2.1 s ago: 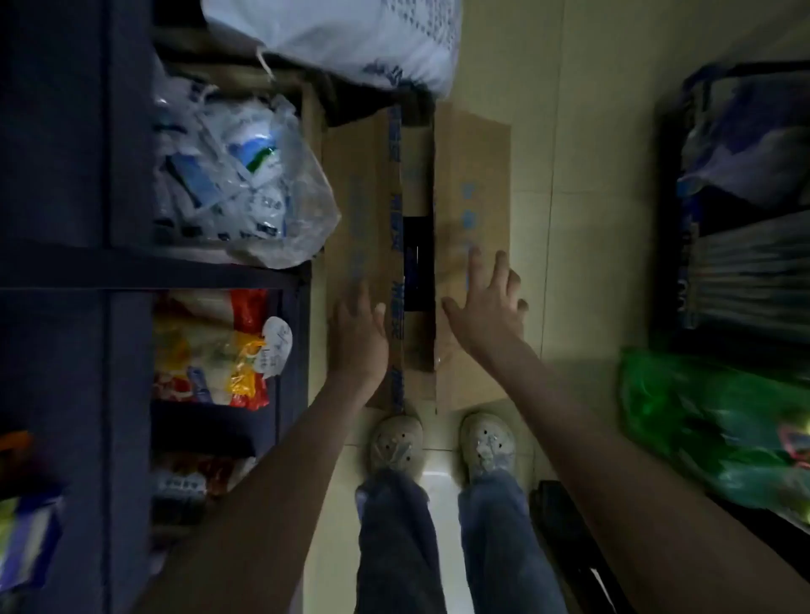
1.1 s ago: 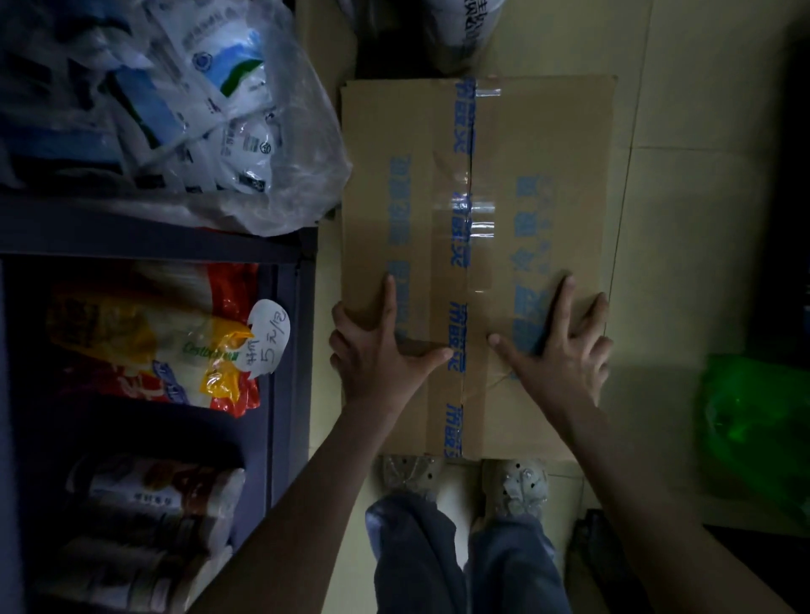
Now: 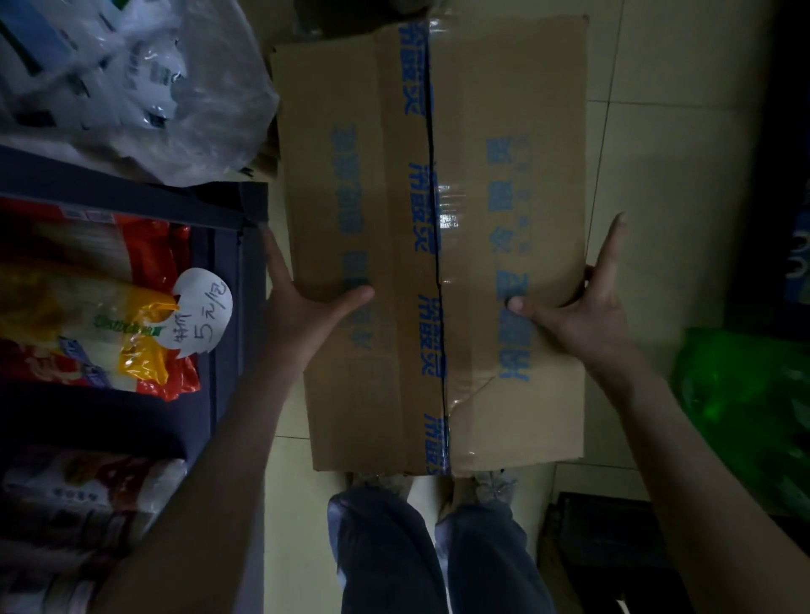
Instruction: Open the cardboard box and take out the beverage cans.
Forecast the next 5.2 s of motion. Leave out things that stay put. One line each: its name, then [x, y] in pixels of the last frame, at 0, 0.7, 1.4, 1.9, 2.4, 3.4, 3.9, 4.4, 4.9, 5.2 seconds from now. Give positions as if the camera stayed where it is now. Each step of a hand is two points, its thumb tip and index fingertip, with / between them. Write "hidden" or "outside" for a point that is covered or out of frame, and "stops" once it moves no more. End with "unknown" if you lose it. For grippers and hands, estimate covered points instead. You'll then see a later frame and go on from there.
brown cardboard box: [438, 251] [447, 261] [529, 245] [527, 251] [525, 288] [518, 316] [497, 350] hidden hidden hidden
left hand: [374, 288]/[262, 219] [380, 285]/[319, 213] [489, 264]/[492, 113] [478, 268]/[507, 140] [495, 315]/[468, 196] [398, 264]/[370, 168] [388, 306]/[350, 192] unknown
right hand: [505, 301]/[620, 212] [520, 292]/[568, 207] [538, 287]/[574, 240] [523, 281]/[553, 236] [610, 355]/[702, 316] [638, 343]/[723, 304] [672, 397]/[765, 355] unknown

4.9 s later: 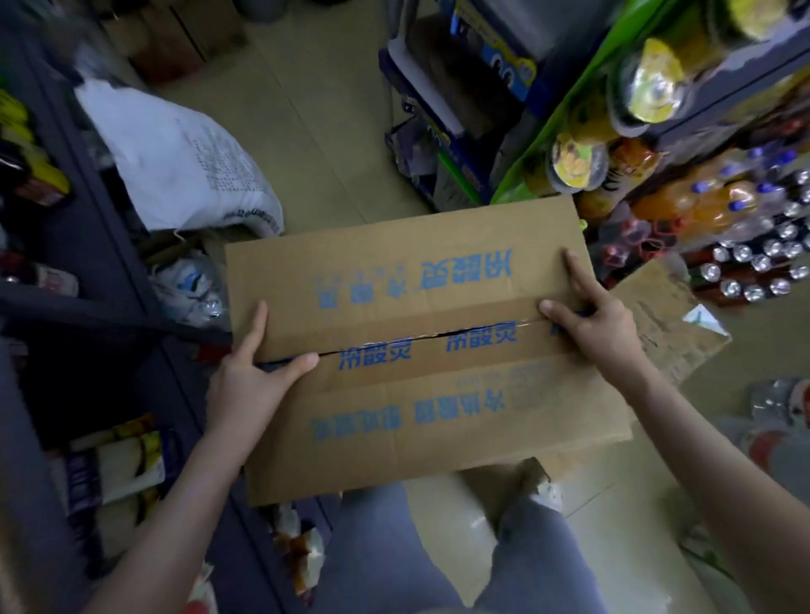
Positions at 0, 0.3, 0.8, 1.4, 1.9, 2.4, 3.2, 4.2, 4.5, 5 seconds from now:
brown cardboard box: [418, 344] [512, 374] [655, 408] [648, 345] [645, 339] [672, 332] [684, 358] [688, 352] [673, 345] [680, 361]
left hand: [314, 350]/[257, 296] [476, 420]/[402, 356] [643, 453]/[573, 394] [675, 379]/[613, 350] [676, 370]/[616, 349] [798, 400]/[720, 371] outside/[784, 521] [756, 321]/[760, 263] [679, 266]/[664, 216] [743, 278]/[728, 226]
right hand: [540, 302]/[568, 248] [700, 367]/[728, 312] outside outside [804, 276]/[806, 231] outside outside [807, 264]/[795, 209] [729, 239]/[722, 178] [799, 278]/[762, 249]

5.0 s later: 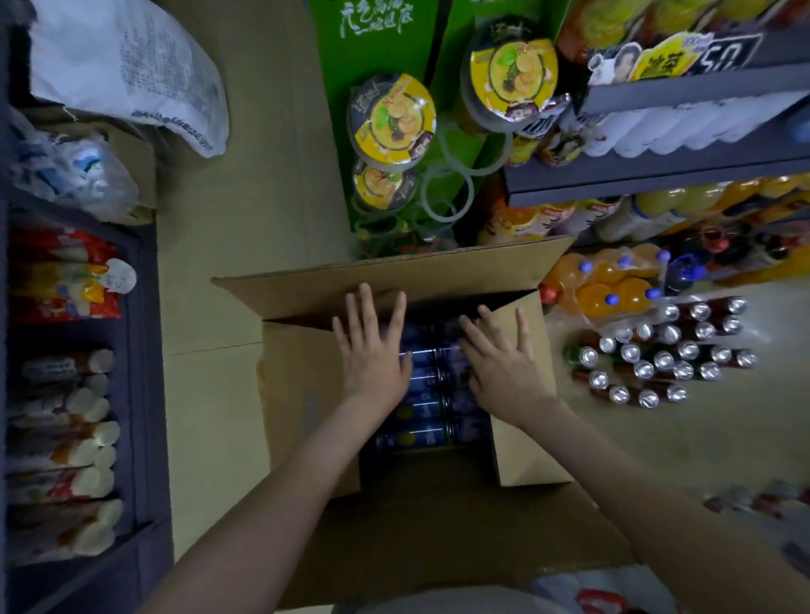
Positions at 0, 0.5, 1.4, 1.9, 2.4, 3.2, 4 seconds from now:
brown cardboard box: [418, 411] [414, 395] [437, 398] [404, 391] [412, 394] stops
blue can with green rim and yellow fruit: hidden hidden [334, 415] [334, 415] [334, 415] [339, 416] [366, 387]
blue can with green rim and yellow fruit: [419, 408] [419, 408] [419, 408] [419, 408] [419, 408] [419, 408] [402, 411]
left hand: [411, 349]/[396, 291] [494, 385]/[510, 336] [250, 443]/[229, 395] [258, 443]/[240, 401] [276, 445]/[265, 406] [301, 452]/[293, 416] [368, 421]/[351, 394]
right hand: [468, 371]/[459, 331] [601, 382]/[624, 336] [391, 427]/[357, 369] [349, 398]/[347, 363] [359, 405]/[365, 377] [350, 431]/[356, 398] [412, 421]/[417, 381]

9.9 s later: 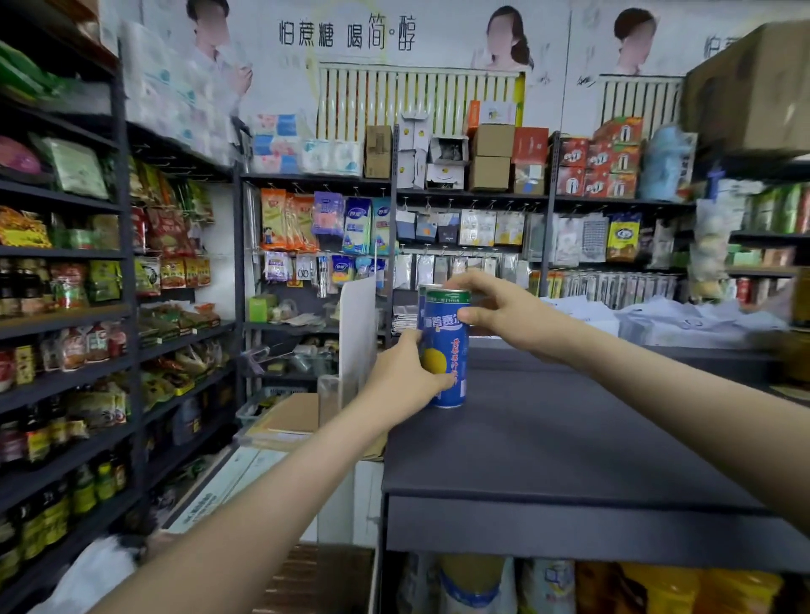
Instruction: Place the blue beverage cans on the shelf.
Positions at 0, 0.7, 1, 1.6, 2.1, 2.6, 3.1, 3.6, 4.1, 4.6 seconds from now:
right hand: [457, 312]/[442, 294] [459, 338]/[450, 271] [484, 356]/[474, 290] unknown

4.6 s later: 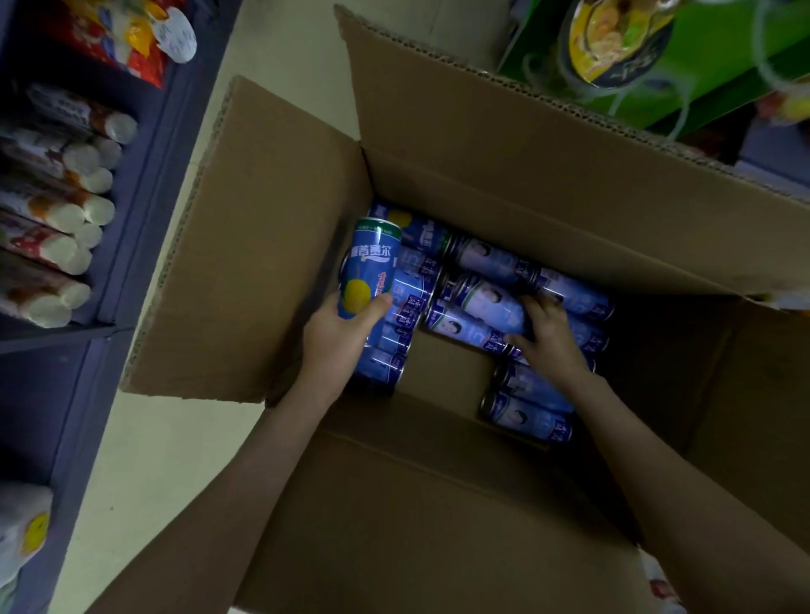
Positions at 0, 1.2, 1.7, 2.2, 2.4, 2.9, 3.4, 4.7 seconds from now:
blue can with green rim and yellow fruit: [368, 270] [368, 272] [467, 241] hidden hidden hidden hidden hidden
blue can with green rim and yellow fruit: [415, 228] [416, 246] [563, 295] hidden hidden hidden hidden hidden
pale blue can with portrait label: [491, 305] [464, 335] [464, 335] hidden hidden hidden hidden hidden
left hand: [389, 295]/[376, 293] [386, 302]/[372, 292] [502, 286]/[489, 266] unknown
right hand: [510, 341]/[522, 299] [425, 260]/[441, 225] [567, 328]/[584, 257] unknown

